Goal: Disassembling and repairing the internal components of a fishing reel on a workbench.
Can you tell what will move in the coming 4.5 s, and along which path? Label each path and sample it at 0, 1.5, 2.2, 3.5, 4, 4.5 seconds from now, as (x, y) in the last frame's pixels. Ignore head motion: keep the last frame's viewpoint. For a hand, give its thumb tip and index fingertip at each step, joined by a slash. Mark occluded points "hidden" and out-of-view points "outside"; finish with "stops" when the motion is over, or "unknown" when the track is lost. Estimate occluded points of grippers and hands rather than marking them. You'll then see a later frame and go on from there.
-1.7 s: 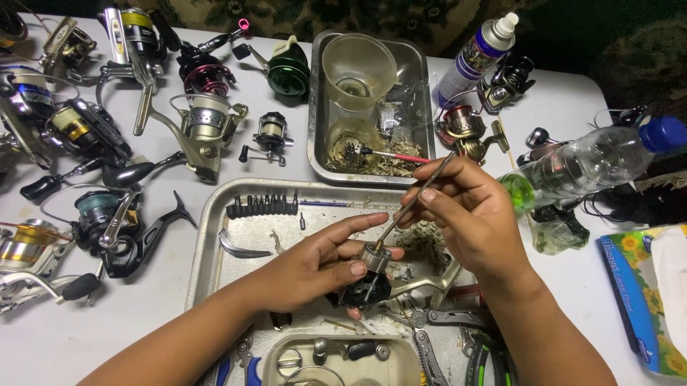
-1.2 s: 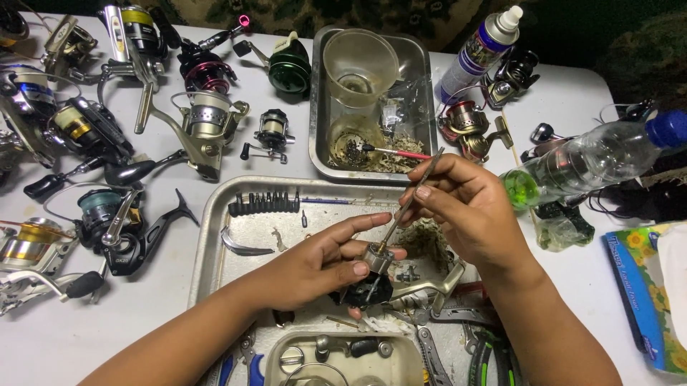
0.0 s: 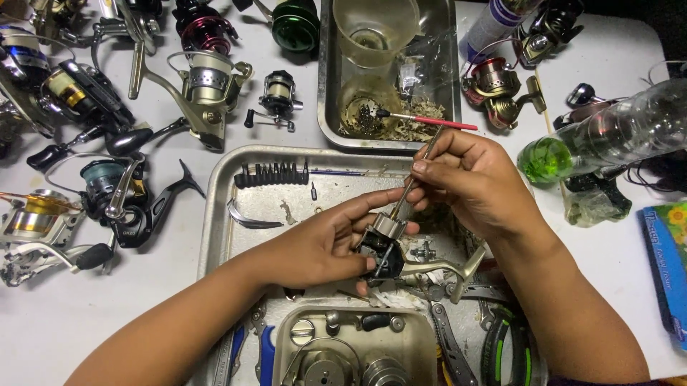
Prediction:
thin metal reel shaft: (414, 177) (406, 189) (407, 190) (414, 199) (407, 200) (403, 191)
left hand: (380, 267)/(409, 193) (375, 267)/(403, 192) (374, 264)/(401, 193) (374, 268)/(410, 198) (373, 266)/(407, 192) (366, 259)/(399, 189)
right hand: (418, 170)/(427, 165) (412, 183)/(406, 184) (407, 187)/(405, 191) (413, 199)/(412, 202) (405, 201)/(406, 206) (405, 192)/(402, 200)

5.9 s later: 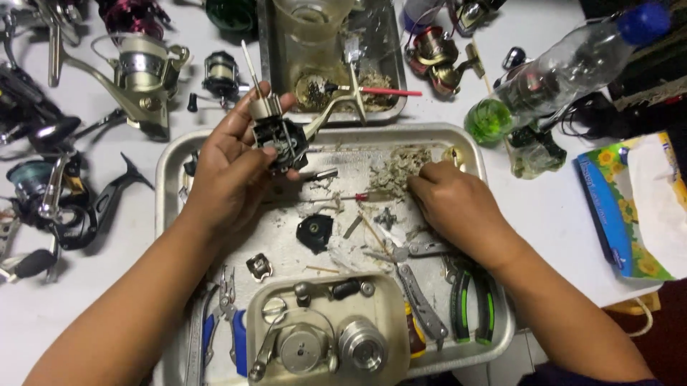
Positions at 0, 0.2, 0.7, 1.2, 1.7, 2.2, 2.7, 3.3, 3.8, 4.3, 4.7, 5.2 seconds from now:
open black reel body with silver foot: (281, 136) (277, 133) (280, 135) (279, 134) (272, 128) (267, 125) (247, 113) (245, 108) (244, 110) (246, 111) (245, 109) (240, 107)
thin metal reel shaft: (252, 73) (246, 68) (251, 68) (249, 68) (236, 60) (226, 58) (196, 55) (192, 51) (192, 53) (198, 57) (198, 57) (189, 56)
black reel side cover: (315, 232) (315, 232) (315, 232) (315, 232) (315, 232) (315, 232) (315, 232) (315, 232) (311, 230) (302, 255) stops
small white tissue scrap: (325, 200) (325, 200) (325, 200) (325, 200) (325, 200) (325, 200) (325, 200) (349, 179) (361, 147) stops
left hand: (275, 152)/(265, 85) (272, 149)/(260, 84) (277, 151)/(264, 83) (279, 148)/(262, 83) (271, 146)/(251, 78) (266, 142)/(242, 75) (250, 131)/(214, 65) (248, 125)/(211, 64) (250, 126)/(211, 64) (249, 126)/(213, 66) (249, 125)/(213, 64) (244, 122)/(209, 62)
right hand: (420, 189)/(422, 188) (420, 185)/(424, 184) (443, 190)/(410, 154) (408, 169)/(424, 181) (416, 174)/(408, 162) (419, 169)/(412, 161) (339, 210)/(334, 197) (364, 167)/(361, 165) (321, 219)/(323, 210) (320, 196)/(323, 204) (367, 197)/(368, 190) (371, 194)/(371, 184)

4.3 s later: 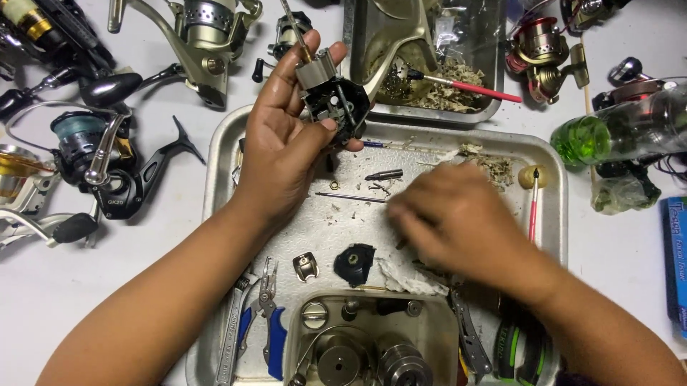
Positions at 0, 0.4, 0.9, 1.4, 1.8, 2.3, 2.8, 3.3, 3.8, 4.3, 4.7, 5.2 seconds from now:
open black reel body with silver foot: (334, 101) (335, 99) (330, 95) (326, 96) (347, 111) (373, 129) (377, 132) stops
thin metal reel shaft: (294, 28) (295, 28) (285, 25) (271, 12) (301, 21) (344, 44) (358, 64) (361, 62) (370, 65) (373, 70) (374, 71) (369, 66)
long screwdriver with red and clear handle: (376, 199) (393, 202) (398, 205) (438, 195) (484, 187) (480, 188) (481, 191) (492, 204) (496, 219) (495, 209) (503, 198) (499, 206)
left hand: (336, 121)/(306, 40) (338, 121)/(307, 37) (333, 116)/(302, 34) (328, 116)/(298, 32) (346, 143)/(322, 46) (374, 175)/(359, 69) (383, 179)/(367, 76) (384, 179)/(372, 81) (388, 185)/(370, 80) stops
right hand: (394, 210)/(390, 216) (437, 213)/(437, 204) (442, 212)/(442, 199) (486, 216)/(485, 197) (540, 219)/(540, 208) (534, 228)/(546, 213) (530, 225)/(538, 216) (554, 256)/(560, 250) (583, 322)/(560, 279) (539, 259)/(554, 235) (560, 241)/(568, 210) (543, 243)/(556, 228)

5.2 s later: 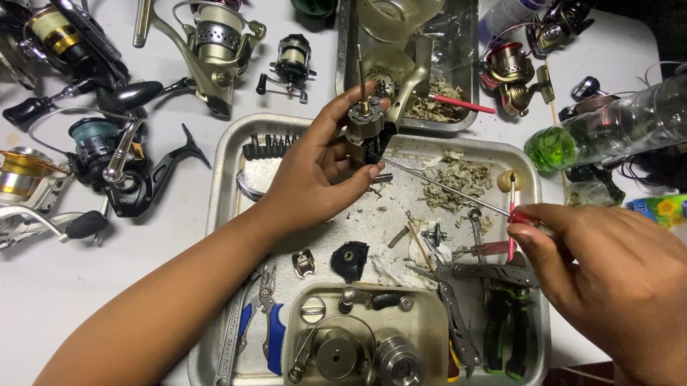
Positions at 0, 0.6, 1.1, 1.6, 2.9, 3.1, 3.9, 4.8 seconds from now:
open black reel body with silver foot: (370, 134) (372, 135) (376, 136) (375, 140) (372, 139) (374, 140) (379, 139) (383, 148)
thin metal reel shaft: (361, 76) (364, 78) (369, 80) (370, 82) (364, 85) (367, 85) (361, 82) (372, 86)
long screwdriver with red and clear handle: (478, 202) (478, 202) (480, 205) (477, 207) (472, 210) (475, 206) (490, 210) (482, 211)
left hand: (379, 178)/(363, 88) (377, 175)/(365, 92) (380, 181)/(370, 93) (381, 181)/(370, 94) (380, 175)/(372, 93) (380, 178)/(372, 93) (377, 174)/(369, 90) (378, 180)/(380, 99)
right hand: (513, 225)/(524, 213) (497, 239)/(518, 199) (513, 225)/(519, 210) (506, 235)/(511, 209) (498, 246)/(512, 216) (514, 240)/(520, 215) (536, 245)/(536, 212) (518, 245)/(523, 216)

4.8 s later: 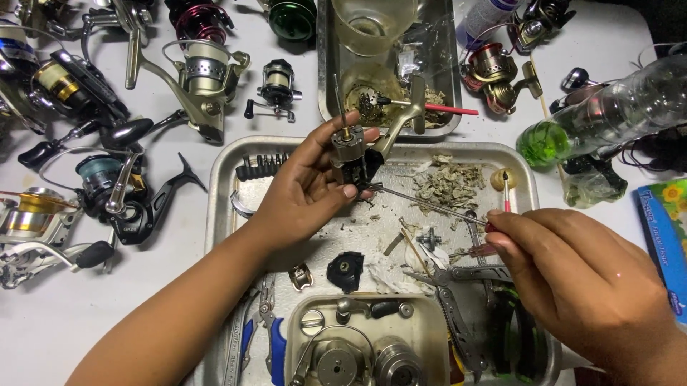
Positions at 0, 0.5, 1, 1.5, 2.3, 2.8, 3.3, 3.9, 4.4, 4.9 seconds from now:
open black reel body with silver foot: (357, 161) (348, 172) (332, 175) (333, 177) (341, 182) (342, 183) (353, 174) (355, 175) stops
thin metal reel shaft: (340, 104) (333, 114) (322, 121) (324, 124) (341, 136) (335, 127) (332, 114) (338, 119) (343, 119) (345, 118)
long screwdriver with red and clear handle: (456, 214) (480, 205) (464, 207) (467, 212) (477, 210) (485, 203) (456, 213) (453, 217) stops
left hand: (356, 192)/(350, 115) (358, 187)/(357, 129) (360, 177)/(351, 150) (360, 177)/(352, 155) (367, 191)/(362, 168) (359, 188)/(360, 157) (344, 177)/(356, 135) (346, 182)/(361, 134) stops
right hand: (493, 245)/(496, 216) (532, 225)/(530, 209) (511, 222)/(509, 215) (514, 229)/(511, 220) (524, 227)/(522, 214) (546, 216)/(537, 201) (501, 233)/(499, 215) (493, 239)/(490, 219) (490, 258)/(481, 225) (479, 253)/(479, 219)

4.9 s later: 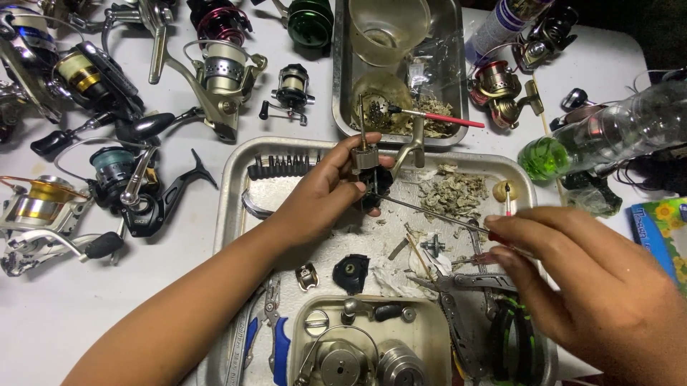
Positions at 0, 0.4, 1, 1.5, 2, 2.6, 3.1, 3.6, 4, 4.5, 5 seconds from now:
open black reel body with silver foot: (371, 179) (371, 179) (378, 181) (379, 175) (381, 178) (383, 179) (388, 184) stops
thin metal reel shaft: (362, 123) (362, 124) (367, 127) (368, 122) (373, 129) (375, 128) (382, 133) stops
long screwdriver with red and clear handle: (467, 226) (468, 225) (476, 228) (476, 223) (480, 225) (484, 230) (484, 236) (483, 239) stops
left hand: (362, 186)/(378, 135) (364, 185)/(376, 136) (371, 185)/(380, 138) (374, 186)/(373, 129) (380, 191)/(386, 145) (383, 194)/(387, 143) (385, 200)/(391, 153) (384, 200)/(380, 150) (386, 206)/(388, 156) (386, 203)/(389, 153) (384, 206)/(383, 154)
right hand: (492, 256)/(493, 224) (497, 261)/(496, 223) (508, 269)/(501, 226) (503, 265)/(510, 232) (520, 249)/(520, 229) (520, 260)/(525, 227) (511, 271)/(525, 247) (518, 274)/(525, 247) (511, 271)/(532, 260) (519, 279)/(526, 250) (505, 276)/(519, 241)

